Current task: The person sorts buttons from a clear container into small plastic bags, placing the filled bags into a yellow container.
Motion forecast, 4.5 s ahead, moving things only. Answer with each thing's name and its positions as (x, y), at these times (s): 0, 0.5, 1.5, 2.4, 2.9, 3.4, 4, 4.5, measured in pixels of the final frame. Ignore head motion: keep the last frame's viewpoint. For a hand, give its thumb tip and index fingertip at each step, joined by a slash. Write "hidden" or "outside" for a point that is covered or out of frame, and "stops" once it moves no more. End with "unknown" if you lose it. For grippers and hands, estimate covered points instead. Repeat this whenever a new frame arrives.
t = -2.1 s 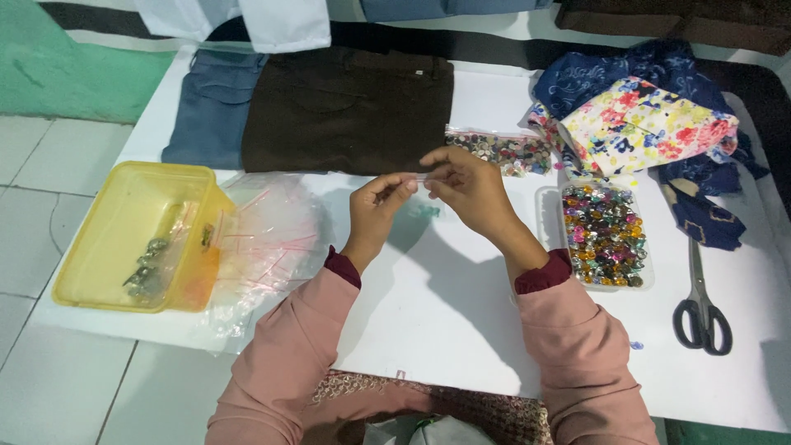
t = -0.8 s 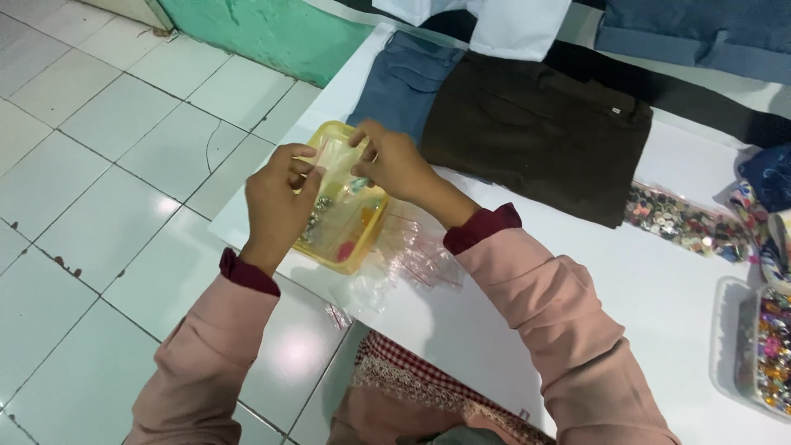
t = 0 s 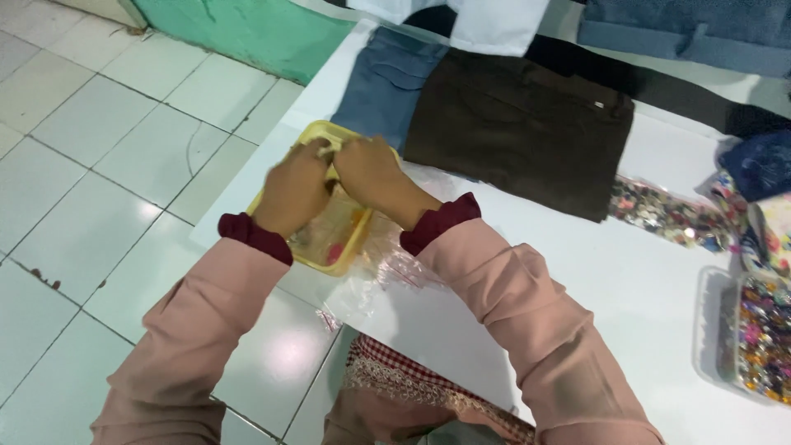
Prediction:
left hand: (332, 184)/(331, 162) (562, 217)/(586, 194) (779, 324)/outside (773, 332)/outside outside (788, 365)/(788, 354) outside (697, 285)/(711, 283)
right hand: (349, 170)/(352, 170) (623, 247)/(630, 230) outside outside outside outside outside (790, 314)/outside

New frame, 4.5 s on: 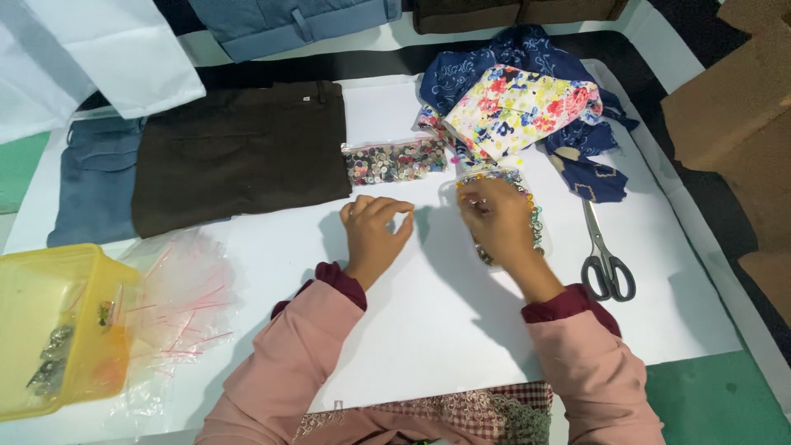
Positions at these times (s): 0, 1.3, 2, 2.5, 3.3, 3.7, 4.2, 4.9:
left hand: (406, 216)/(410, 209) (464, 237)/(471, 228) (484, 236)/(487, 228) (486, 232)/(491, 212) (385, 239)/(382, 228) (384, 233)/(381, 218) (379, 228)/(380, 213) (383, 235)/(390, 224)
right hand: (466, 202)/(460, 190) (524, 232)/(523, 226) (525, 239)/(512, 228) (515, 238)/(507, 227) (406, 228)/(401, 221) (400, 230)/(397, 214) (406, 231)/(401, 218) (399, 233)/(395, 228)

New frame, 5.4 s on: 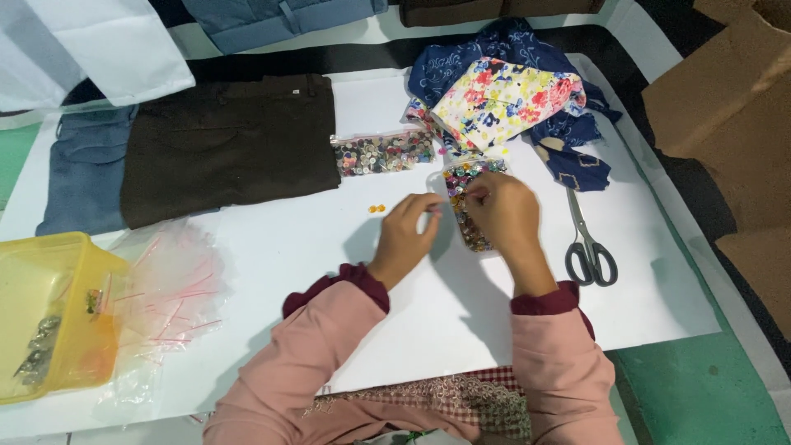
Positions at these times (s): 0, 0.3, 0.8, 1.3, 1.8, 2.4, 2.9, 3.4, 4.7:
orange button: hidden hidden hidden (401, 205) (370, 219) stops
left hand: (435, 213)/(443, 201) (460, 205)/(466, 195) (457, 204)/(459, 196) (396, 212)/(395, 204) (369, 225)/(367, 213) (413, 223)/(416, 212) (500, 204)/(508, 192) (500, 203)/(502, 197) (453, 193)/(459, 182)
right hand: (472, 202)/(469, 193) (490, 202)/(487, 191) (477, 203)/(474, 194) (417, 207)/(416, 200) (386, 222)/(390, 216) (488, 189)/(488, 182) (519, 208)/(519, 194) (513, 210)/(508, 198) (496, 187)/(506, 177)

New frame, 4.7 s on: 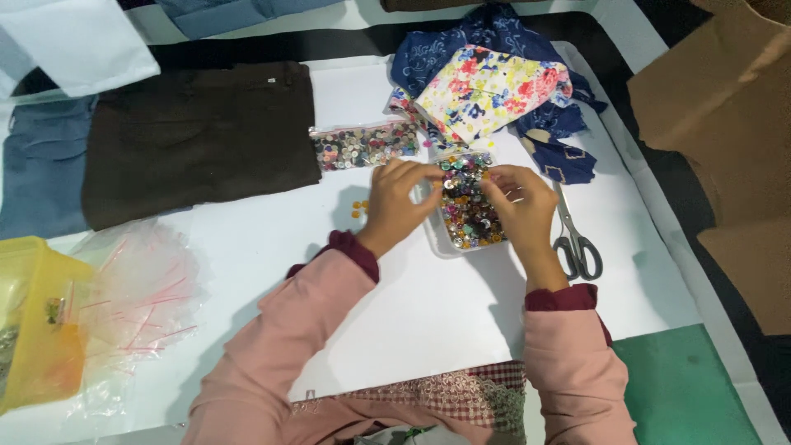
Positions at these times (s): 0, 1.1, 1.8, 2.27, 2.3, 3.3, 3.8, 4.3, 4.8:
orange button: (486, 177) (369, 217) stops
left hand: (438, 186)/(444, 174) (352, 214)/(350, 198) (484, 190)/(485, 181) (484, 192)/(483, 186) (484, 192)/(483, 186) (341, 232)/(337, 227) (350, 235)/(345, 224) (272, 255)/(260, 237) (106, 341)/(69, 317)
right hand: (482, 180)/(492, 169) (383, 208)/(387, 201) (504, 192)/(500, 182) (502, 190)/(497, 183) (503, 190)/(497, 183) (376, 230)/(375, 223) (374, 230)/(375, 222) (348, 228)/(353, 221) (204, 288)/(198, 280)

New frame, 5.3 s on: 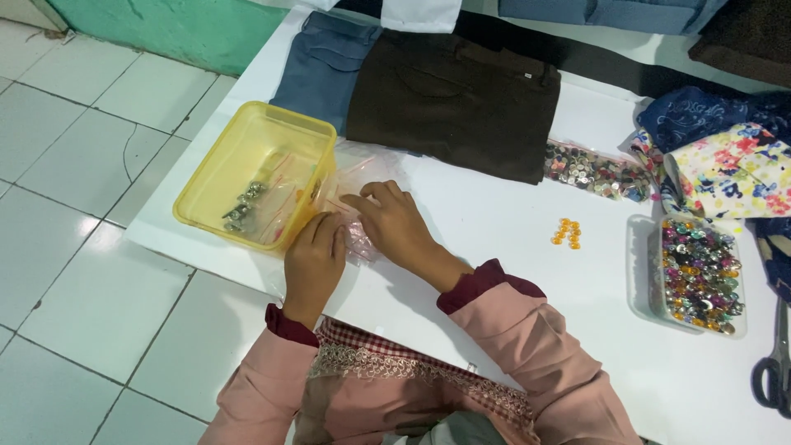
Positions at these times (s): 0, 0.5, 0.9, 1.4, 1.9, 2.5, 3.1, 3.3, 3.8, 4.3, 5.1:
small clear zip bag: (349, 215) (380, 234) (505, 231) (576, 223) (566, 224) (565, 219) (560, 214) stops
orange button: (565, 221) (565, 221) (565, 221) (565, 221) hidden hidden hidden hidden hidden (575, 192) hidden
left hand: (343, 226)/(339, 218) (374, 228)/(375, 227) (503, 233)/(508, 211) (571, 220)/(573, 216) (558, 222)/(554, 222) (577, 234)/(572, 202) (571, 226)/(565, 194) stops
right hand: (362, 215)/(348, 200) (390, 221)/(386, 216) (528, 224)/(522, 219) (610, 216)/(607, 205) (573, 218)/(564, 212) (571, 219)/(567, 214) (577, 219)/(569, 215) (574, 220)/(564, 218) (582, 209)/(574, 204) (576, 196)/(576, 183) (586, 232)/(575, 225)

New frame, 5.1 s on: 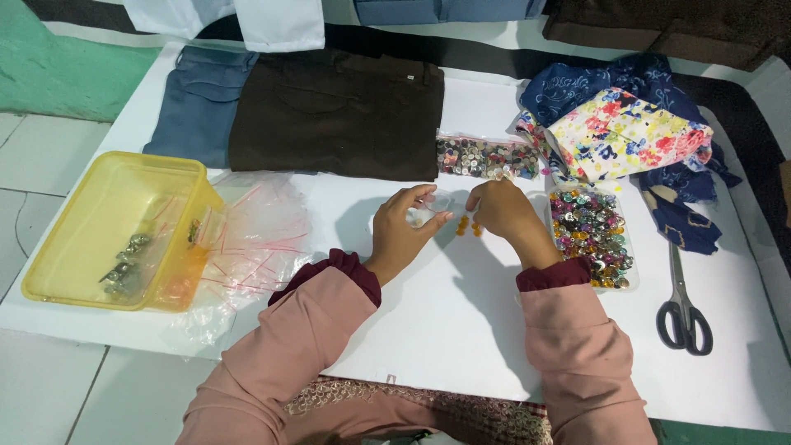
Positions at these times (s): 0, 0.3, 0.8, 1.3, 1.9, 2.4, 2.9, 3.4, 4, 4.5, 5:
orange button: (460, 232) (460, 232) (460, 232) (460, 232) (460, 232) (457, 210) (454, 183) hidden hidden hidden hidden
orange button: (477, 232) (477, 232) (477, 232) (477, 232) (477, 232) (477, 232) (477, 232) hidden hidden hidden (440, 183)
right hand: (481, 218)/(471, 213) (474, 221)/(460, 215) (467, 196)/(465, 186) (447, 199)/(443, 181) (461, 216)/(464, 214) (462, 227)/(460, 223) (451, 189)/(453, 174) (441, 200)/(435, 184) (477, 226)/(476, 216) (477, 216)/(470, 210) (440, 190)/(440, 178)

